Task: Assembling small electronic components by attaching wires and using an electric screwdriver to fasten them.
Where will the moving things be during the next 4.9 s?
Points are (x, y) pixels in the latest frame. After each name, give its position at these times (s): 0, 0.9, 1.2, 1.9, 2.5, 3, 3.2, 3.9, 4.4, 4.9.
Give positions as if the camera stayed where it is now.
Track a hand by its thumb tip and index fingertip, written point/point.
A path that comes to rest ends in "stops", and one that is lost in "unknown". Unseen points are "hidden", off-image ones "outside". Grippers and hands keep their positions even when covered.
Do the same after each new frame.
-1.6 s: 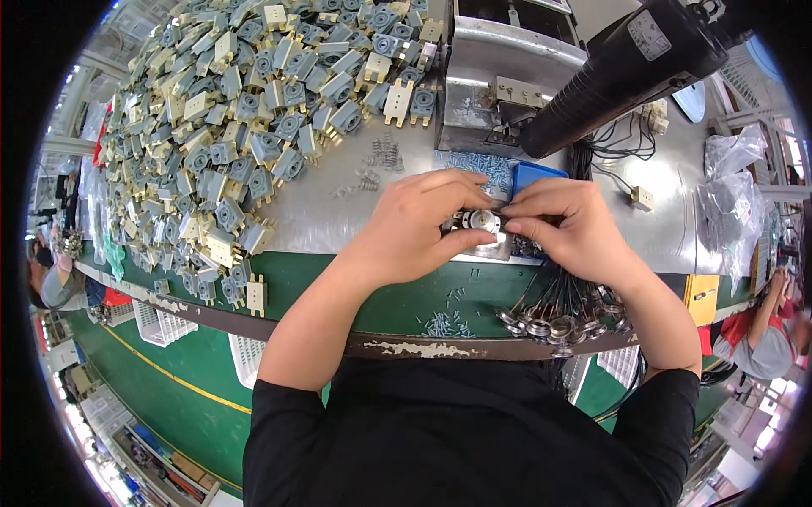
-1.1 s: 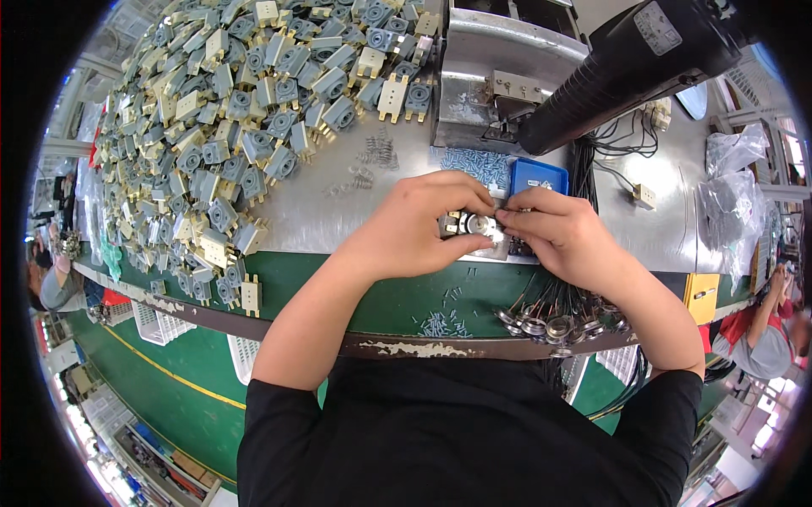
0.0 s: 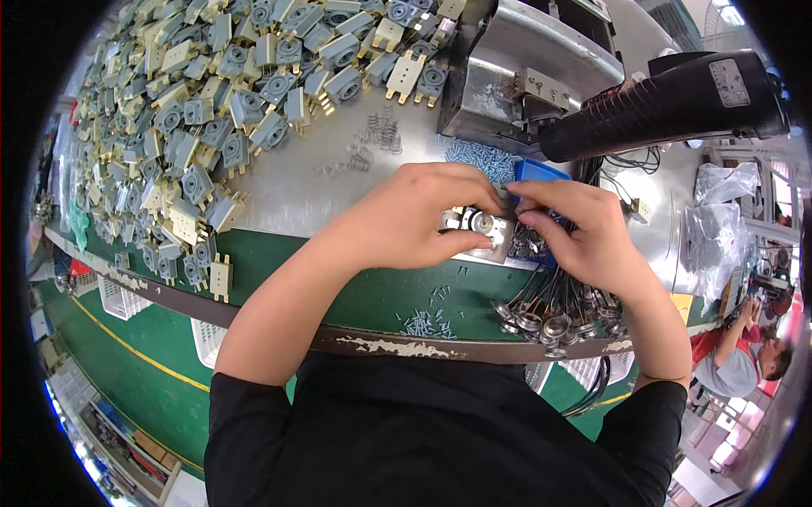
black electric screwdriver: (660, 108) (660, 108) (660, 108) (664, 86) (687, 54) (684, 54) (670, 56) (684, 61) (693, 64) (685, 178)
right hand: (531, 219)/(516, 202) (508, 226)/(504, 202) (507, 224)/(509, 200) (735, 137)/(606, 25) unknown

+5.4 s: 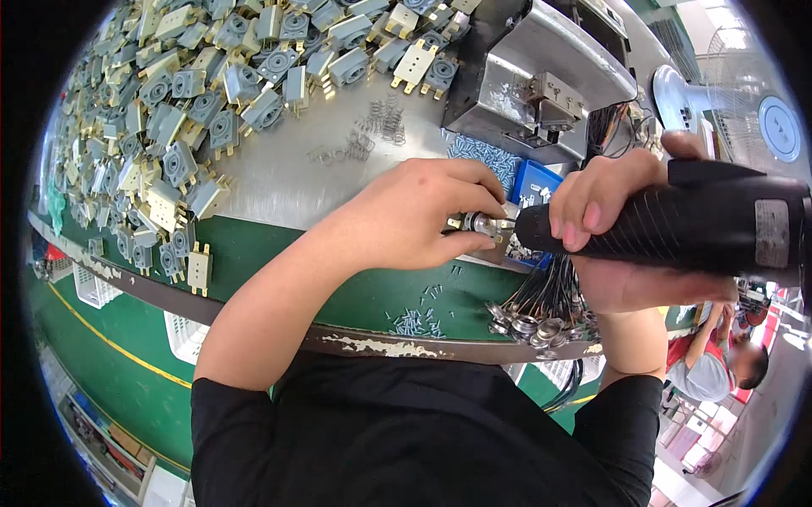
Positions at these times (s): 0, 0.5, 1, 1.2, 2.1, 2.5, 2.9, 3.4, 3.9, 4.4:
black electric screwdriver: (679, 222) (666, 248) (708, 126) (705, 104) (707, 95) (672, 181) (654, 186) (645, 190) (637, 206) (634, 212)
right hand: (738, 340)/(659, 93) (703, 370)/(647, 150) (787, 229)/(687, 78) (787, 174)/(689, 43) (777, 150)/(677, 29) (783, 343)/(681, 23) (745, 322)/(641, 36) (751, 350)/(645, 39) (711, 348)/(638, 99) (703, 355)/(640, 100)

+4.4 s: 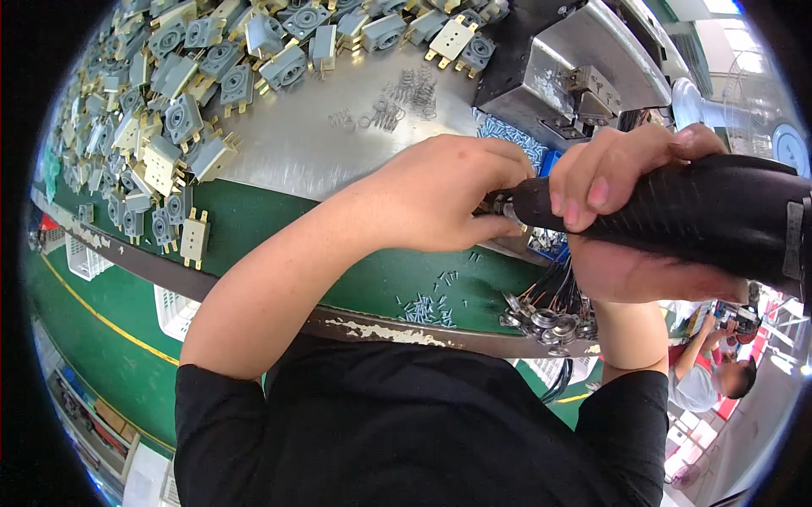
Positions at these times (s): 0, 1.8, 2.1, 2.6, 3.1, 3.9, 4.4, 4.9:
black electric screwdriver: (675, 213) (697, 126) stops
thermostat assembly with metal cap and wire: (500, 204) (518, 208) (746, 167) hidden hidden hidden hidden hidden
round metal cap with black wire: hidden hidden hidden (500, 302) (518, 302) (483, 210) (486, 213) (542, 240)
left hand: (513, 231)/(517, 196) (509, 238)/(528, 172) (520, 276)/(538, 216) (515, 283)/(530, 259) (526, 311)/(561, 258) (518, 239)/(509, 225) (505, 247)/(501, 226) (551, 248)/(540, 234)
right hand: (728, 357)/(704, 108) (535, 236)/(557, 214) (740, 169)/(721, 152) (586, 245)/(589, 231) (588, 232)/(606, 220) (526, 230)/(531, 215) (548, 240)/(550, 225) (584, 251)/(580, 243)

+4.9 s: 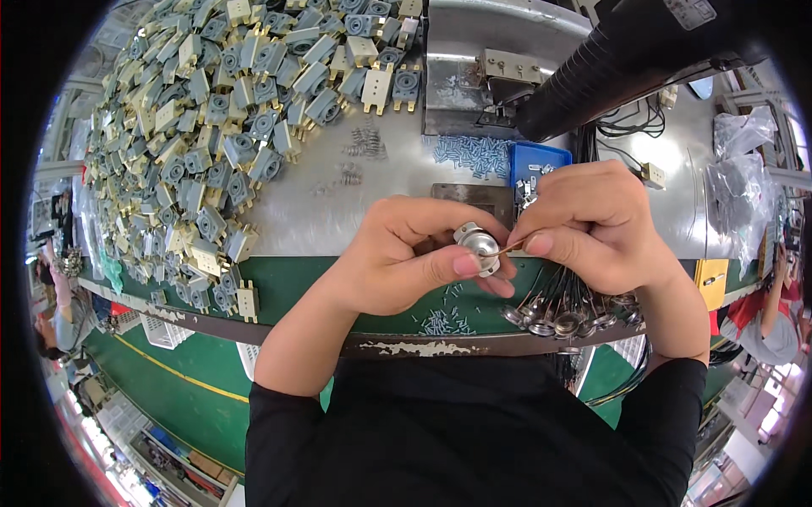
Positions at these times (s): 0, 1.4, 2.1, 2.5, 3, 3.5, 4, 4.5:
round metal cap with black wire: (478, 250) (484, 270) (453, 190) (466, 210) (469, 195) (460, 198) (466, 203) (470, 192)
left hand: (475, 258)/(497, 239) (483, 292)/(496, 275) (459, 200)/(462, 175) (465, 223)/(482, 201) (474, 199)/(489, 209) (469, 202)/(487, 203) (472, 209)/(478, 212) (463, 183)/(481, 210)
right hand: (522, 248)/(521, 241) (491, 266)/(483, 226) (503, 209)/(471, 183) (511, 223)/(477, 195) (511, 209)/(478, 171) (512, 217)/(471, 177) (505, 223)/(481, 191) (522, 251)/(484, 182)

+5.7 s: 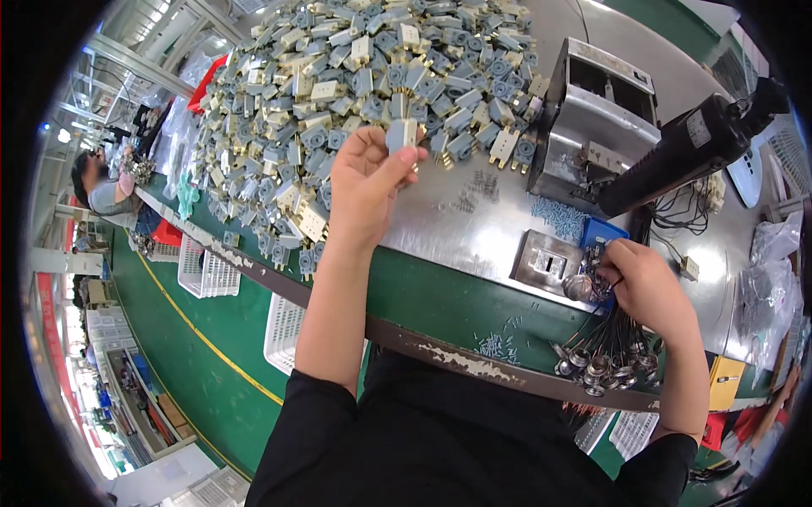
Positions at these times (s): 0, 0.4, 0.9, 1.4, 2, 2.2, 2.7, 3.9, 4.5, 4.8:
round metal cap with black wire: (580, 288) (640, 264) (646, 281) (678, 297) (638, 300) (622, 296) (635, 258) (560, 251) (553, 261) (551, 264)
gray and cream switch body: (402, 134) (445, 173) (505, 235) (552, 264) (550, 261) (550, 261) (550, 261) (550, 261) (543, 260) (540, 261)
left hand: (407, 147)/(393, 141) (274, 95)/(287, 69) (493, 254)/(509, 206) (543, 279)/(555, 257) (410, 190)/(405, 185) (391, 192)/(387, 189) (513, 254)/(535, 238) (543, 271)/(553, 245) (552, 278)/(560, 252) (547, 281)/(559, 255)
right hand: (612, 273)/(613, 266) (624, 257)/(615, 242) (629, 268)/(618, 260) (629, 265)/(627, 256) (625, 294)/(615, 286) (622, 296)/(614, 291) (646, 289)/(631, 292) (596, 267)/(587, 258) (586, 272)/(577, 263) (589, 278)/(574, 264)

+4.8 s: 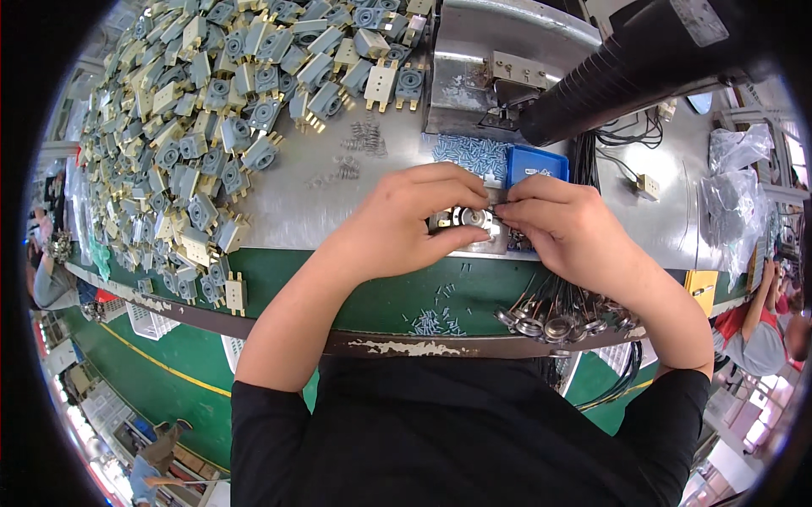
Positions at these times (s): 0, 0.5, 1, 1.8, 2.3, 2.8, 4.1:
black electric screwdriver: (634, 70) (634, 70) (634, 70) (634, 70) (648, 55) (641, 18) (649, 18)
right hand: (527, 226)/(504, 214) (534, 213)/(509, 203) (512, 203)/(506, 195) (509, 203)/(510, 153) (716, 105)/outside unknown

